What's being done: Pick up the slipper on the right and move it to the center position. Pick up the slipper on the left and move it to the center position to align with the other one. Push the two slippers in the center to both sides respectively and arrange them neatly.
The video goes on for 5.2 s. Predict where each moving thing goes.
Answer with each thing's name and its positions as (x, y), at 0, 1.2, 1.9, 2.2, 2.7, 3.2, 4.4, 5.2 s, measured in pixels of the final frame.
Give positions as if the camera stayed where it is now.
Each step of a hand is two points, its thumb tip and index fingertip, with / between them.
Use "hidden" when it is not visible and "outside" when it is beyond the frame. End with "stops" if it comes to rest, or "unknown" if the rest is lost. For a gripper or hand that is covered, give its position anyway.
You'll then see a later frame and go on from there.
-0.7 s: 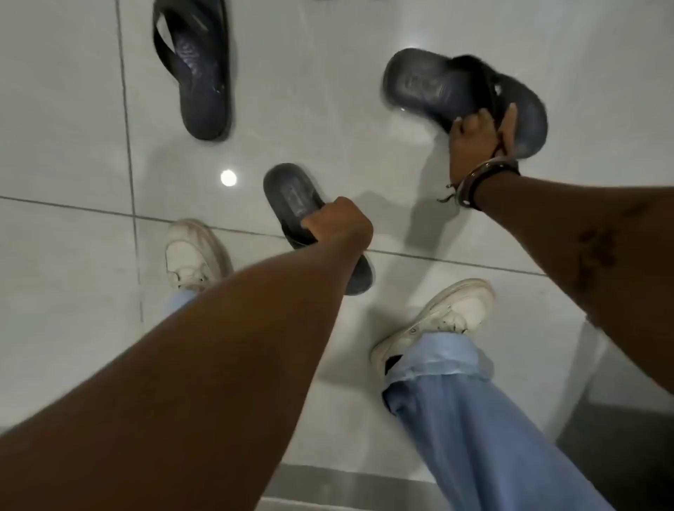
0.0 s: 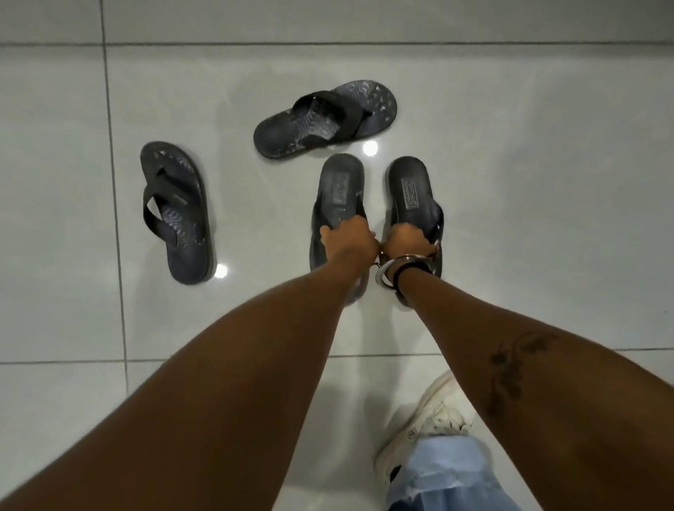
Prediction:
black flip-flop with rectangular heel logo: (339, 227) (347, 225) (347, 225) (347, 225) (347, 225) (347, 225) (347, 225) (372, 217)
black flip-flop with rectangular heel logo: (414, 227) (415, 228) (415, 228) (415, 228) (415, 228) (415, 228) (415, 228) (427, 215)
black flip-flop with speckled patterned footbed: (176, 213) (159, 184) (166, 212) (163, 212) (157, 220) (47, 123) (81, 119) (81, 119)
black flip-flop with speckled patterned footbed: (325, 119) (255, 136) (208, 217) (217, 221) (213, 219) (113, 122) (137, 120) (137, 120)
left hand: (368, 237)/(363, 245) (130, 202)/(138, 201) (164, 202)/(172, 215) (198, 212)/(182, 222) (171, 213)/(168, 218) (54, 101)/(46, 107) (189, 104)/(172, 90) (302, 188)/(293, 164)
right hand: (391, 243)/(391, 241) (232, 183)/(244, 179) (192, 223)/(189, 224) (265, 246)/(271, 214) (254, 223)/(258, 175) (253, 223)/(249, 164) (260, 197)/(264, 162) (398, 217)/(400, 219)

